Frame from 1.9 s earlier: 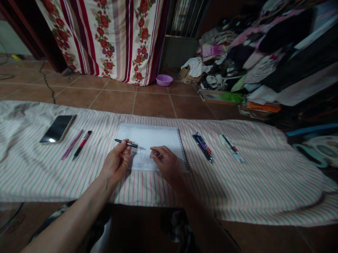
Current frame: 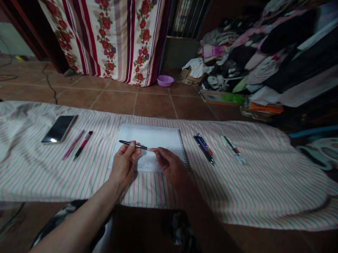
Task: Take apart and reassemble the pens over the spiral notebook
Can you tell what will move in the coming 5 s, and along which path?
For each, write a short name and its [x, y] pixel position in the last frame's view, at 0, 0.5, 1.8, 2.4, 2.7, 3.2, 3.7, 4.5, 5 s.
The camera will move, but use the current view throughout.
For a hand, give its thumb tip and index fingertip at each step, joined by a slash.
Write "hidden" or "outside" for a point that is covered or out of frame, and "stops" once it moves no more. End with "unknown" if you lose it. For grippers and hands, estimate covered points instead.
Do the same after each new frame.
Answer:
black pen barrel with grip: [134, 145] [134, 144] [135, 145] [136, 147] [136, 148] [138, 150] [140, 147] [135, 160] [125, 195]
clear and orange-pink pen top section: [155, 150] [155, 150] [155, 151] [156, 154] [155, 157] [154, 162] [153, 162] [155, 165] [149, 182]
left hand: [135, 144]/[133, 142] [137, 143]/[136, 141] [139, 144]/[137, 143] [140, 146]/[138, 145] [141, 148]/[139, 147] [143, 149]/[142, 148] [144, 148]/[144, 145] [135, 145]/[139, 154] [135, 191]/[142, 187]
right hand: [160, 149]/[158, 150] [159, 151]/[156, 152] [157, 152]/[157, 151] [153, 154]/[151, 153] [154, 156]/[150, 160] [155, 154]/[151, 169] [153, 155]/[152, 168] [157, 165]/[153, 168] [148, 184]/[147, 187]

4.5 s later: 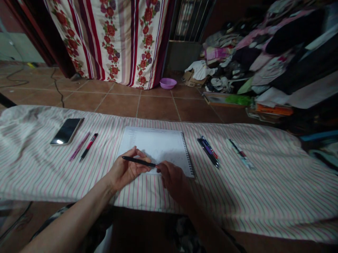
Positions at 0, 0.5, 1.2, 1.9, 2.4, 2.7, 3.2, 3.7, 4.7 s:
black pen barrel with grip: [139, 162] [130, 196] [133, 212] [130, 189] [133, 187] [132, 187] [135, 187] [134, 184] [138, 177]
clear and orange-pink pen top section: [158, 167] [153, 185] [148, 212] [147, 201] [151, 198] [151, 203] [153, 201] [154, 199] [153, 181]
left hand: [139, 147]/[143, 156] [139, 193]/[146, 189] [136, 215]/[137, 220] [138, 197]/[141, 193] [140, 194]/[146, 190] [142, 199]/[143, 199] [144, 200]/[147, 194] [143, 196]/[153, 191] [149, 183]/[150, 175]
right hand: [161, 167]/[157, 171] [152, 187]/[151, 189] [149, 208]/[151, 220] [146, 192]/[148, 210] [149, 189]/[151, 207] [149, 197]/[154, 207] [149, 191]/[154, 205] [149, 191]/[153, 198] [157, 187]/[150, 182]

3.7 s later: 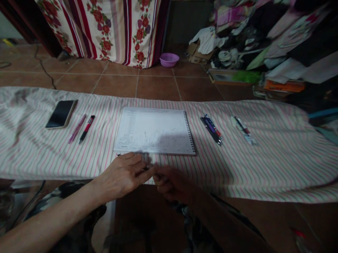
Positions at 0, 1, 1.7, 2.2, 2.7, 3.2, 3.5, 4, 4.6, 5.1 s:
black pen barrel with grip: [136, 162] [140, 155] [135, 161] [138, 159] [142, 167] [134, 170] [136, 161] [140, 170] [134, 161] [134, 170]
clear and orange-pink pen top section: [157, 175] [156, 159] [155, 168] [156, 161] [155, 172] [151, 179] [153, 164] [153, 174] [152, 165] [152, 179]
left hand: [145, 172]/[155, 168] [151, 160]/[152, 153] [147, 169]/[154, 162] [151, 162]/[153, 158] [150, 175]/[145, 170] [148, 181]/[148, 176] [148, 165]/[149, 163] [149, 177]/[146, 170] [147, 165]/[148, 162] [148, 181]/[145, 177]
right hand: [152, 168]/[155, 174] [160, 164]/[153, 160] [158, 163]/[156, 175] [152, 164]/[152, 156] [154, 173]/[149, 176] [151, 171]/[149, 182] [151, 170]/[147, 162] [154, 172]/[152, 183] [150, 170]/[147, 161] [151, 176]/[152, 191]

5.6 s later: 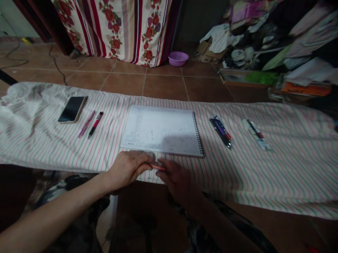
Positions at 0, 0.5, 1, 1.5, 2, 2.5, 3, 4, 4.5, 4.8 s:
black pen barrel with grip: [138, 160] [139, 168] [141, 163] [146, 164] [157, 169] [161, 172] [161, 169] [162, 163] [161, 159] [159, 157]
clear and orange-pink pen top section: [158, 167] [155, 177] [159, 168] [163, 166] [176, 158] [178, 148] [179, 148] [182, 147] [182, 144] [181, 142]
left hand: [151, 169]/[150, 166] [154, 181]/[153, 172] [152, 168]/[152, 167] [157, 165]/[153, 167] [165, 159]/[164, 162] [172, 159]/[173, 159] [173, 158]/[173, 151] [175, 156]/[170, 163] [175, 152]/[172, 159] [176, 154]/[171, 156]
right hand: [157, 173]/[156, 165] [159, 177]/[157, 185] [155, 171]/[154, 164] [161, 165]/[156, 163] [166, 157]/[167, 161] [170, 148]/[171, 159] [171, 149]/[167, 158] [174, 148]/[168, 153] [175, 144]/[169, 147] [175, 143]/[176, 149]

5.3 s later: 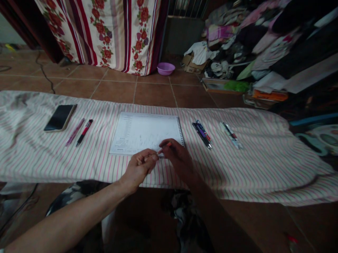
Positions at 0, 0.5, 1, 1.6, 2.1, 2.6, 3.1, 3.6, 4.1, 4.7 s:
black pen barrel with grip: [145, 160] [144, 161] [146, 157] [146, 158] [143, 152] [145, 155] stops
clear and orange-pink pen top section: [167, 145] [162, 143] [179, 140] [166, 153] [162, 142] [165, 141] [163, 142] [161, 144] stops
left hand: [160, 156]/[157, 161] [156, 155]/[156, 158] [158, 152]/[156, 156] [157, 155]/[157, 151] [154, 151]/[154, 151] [157, 155]/[155, 153] [156, 154]/[155, 152] [156, 154]/[154, 151] [155, 154]/[156, 152] [156, 155]/[155, 156]
right hand: [162, 147]/[160, 147] [157, 144]/[160, 149] [176, 141]/[174, 142] [157, 149]/[152, 149] [166, 145]/[163, 139] [166, 143]/[167, 135] [164, 144]/[163, 136] [163, 146]/[160, 137] [163, 145]/[161, 138] [162, 149]/[159, 143]

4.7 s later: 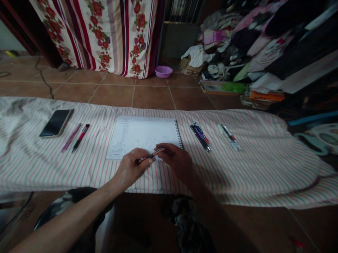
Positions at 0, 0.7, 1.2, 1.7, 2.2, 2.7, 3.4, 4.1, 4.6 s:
black pen barrel with grip: [144, 159] [142, 168] [133, 173] [140, 167] [135, 175] [135, 169] [138, 173] [139, 177] [140, 174]
clear and orange-pink pen top section: [158, 151] [154, 170] [153, 182] [152, 167] [152, 180] [147, 167] [151, 175] [149, 179] [151, 176]
left hand: [153, 160]/[153, 160] [146, 170]/[148, 168] [140, 182]/[151, 175] [142, 167]/[148, 164] [138, 182]/[150, 173] [142, 170]/[148, 173] [142, 178]/[146, 175] [144, 175]/[142, 179] [142, 177]/[142, 177]
right hand: [159, 153]/[156, 147] [153, 172]/[152, 174] [147, 172]/[154, 186] [152, 170]/[149, 165] [152, 175]/[152, 190] [150, 174]/[145, 166] [153, 169]/[151, 167] [150, 178]/[151, 180] [149, 174]/[148, 174]

